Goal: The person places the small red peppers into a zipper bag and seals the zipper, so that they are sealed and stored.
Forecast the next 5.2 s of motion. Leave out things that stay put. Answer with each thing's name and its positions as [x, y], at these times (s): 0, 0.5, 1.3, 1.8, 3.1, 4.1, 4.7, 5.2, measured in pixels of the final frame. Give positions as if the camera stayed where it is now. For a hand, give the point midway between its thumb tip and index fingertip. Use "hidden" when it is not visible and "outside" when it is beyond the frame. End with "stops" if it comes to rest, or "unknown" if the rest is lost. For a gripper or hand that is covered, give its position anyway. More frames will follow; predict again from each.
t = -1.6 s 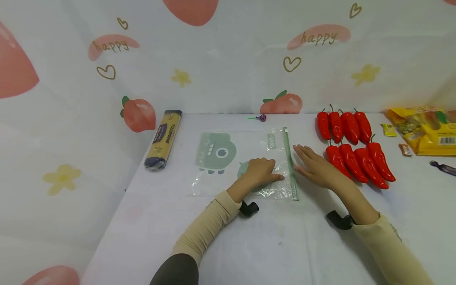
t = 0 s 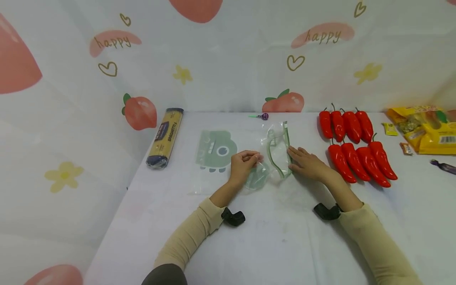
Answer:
red pepper: [340, 162] [340, 162] [330, 166] [304, 139] [265, 148] stops
red pepper: [354, 162] [354, 162] [354, 162] [354, 162] [354, 162] [351, 160] [323, 151] [301, 145]
right hand: [288, 158] [326, 138] [322, 152] [320, 128] [285, 141] [347, 140] unknown

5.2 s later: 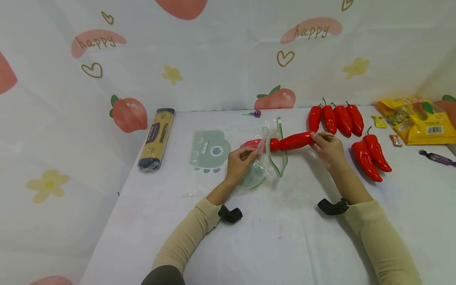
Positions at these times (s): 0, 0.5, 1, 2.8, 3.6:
red pepper: [294, 142] [269, 154] [263, 155] stops
red pepper: [366, 161] [366, 161] [366, 161] hidden [275, 162]
right hand: [315, 132] [287, 147] [300, 139] unknown

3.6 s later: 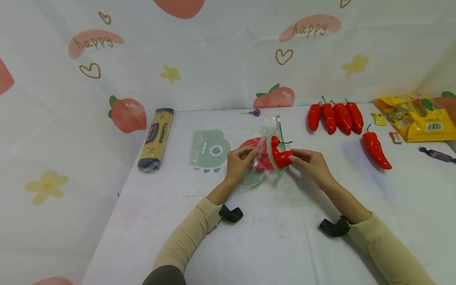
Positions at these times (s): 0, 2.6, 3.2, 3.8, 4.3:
red pepper: [274, 161] [263, 163] stops
red pepper: [375, 150] [334, 141] [288, 135] [266, 135] [262, 134]
right hand: [290, 153] [344, 120] [307, 126] [286, 127] [298, 118]

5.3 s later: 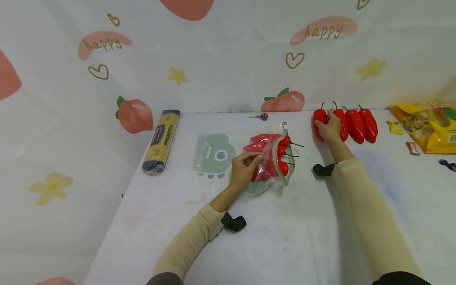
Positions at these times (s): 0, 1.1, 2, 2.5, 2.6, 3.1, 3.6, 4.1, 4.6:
red pepper: [320, 123] [311, 139] [273, 144] [267, 144] stops
red pepper: [341, 123] [341, 123] [341, 123] [341, 123] [341, 123] [341, 123] [336, 124] [336, 125] [305, 144]
right hand: [324, 113] [326, 127] [290, 135] [292, 134] [303, 127] [349, 107] [340, 113] [342, 108] [319, 133]

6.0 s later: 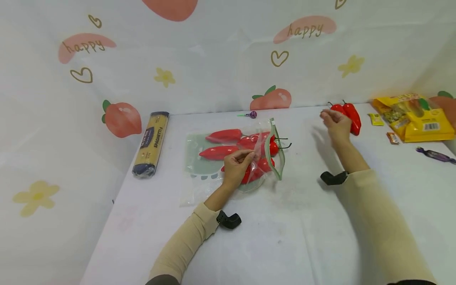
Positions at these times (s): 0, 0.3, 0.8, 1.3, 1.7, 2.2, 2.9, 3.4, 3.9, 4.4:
red pepper: [340, 113] [340, 113] [332, 120] [330, 118] [320, 137] [287, 155] [264, 160] stops
right hand: [321, 111] [345, 100] [335, 108] [334, 106] [326, 116] [304, 139] [282, 152] [345, 110] [358, 106] [352, 110]

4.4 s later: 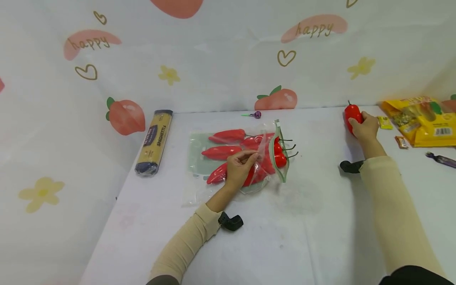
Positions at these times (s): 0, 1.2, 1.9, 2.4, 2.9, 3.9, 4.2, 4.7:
clear zipper bag with green dinosaur print: [236, 162] [235, 163] [234, 163] [233, 163] [233, 163] [237, 163] [249, 152] [276, 126]
red pepper: [223, 152] [223, 152] [223, 152] [223, 152] [223, 152] [223, 152] [208, 160] [241, 160]
red pepper: [222, 172] [222, 172] [222, 172] [222, 172] [222, 172] [222, 172] [236, 169] [268, 164]
red pepper: [259, 173] [259, 173] [259, 173] [259, 173] [259, 173] [259, 173] [261, 171] [300, 148]
red pepper: [256, 141] [256, 141] [256, 141] [256, 141] [256, 141] [256, 141] [243, 129] [247, 124]
red pepper: [264, 149] [264, 149] [264, 149] [264, 149] [264, 149] [264, 149] [253, 144] [271, 126]
red pepper: [268, 162] [268, 162] [268, 162] [268, 162] [268, 162] [268, 162] [269, 150] [296, 125]
red pepper: [353, 119] [303, 137] [283, 140] [260, 140] [261, 140] [261, 140] [263, 124] [263, 110]
left hand: [257, 154] [256, 154] [257, 154] [256, 153] [250, 147] [266, 158] [258, 132] [247, 64]
right hand: [359, 112] [313, 126] [300, 132] [277, 135] [293, 144] [276, 143] [278, 129] [288, 88]

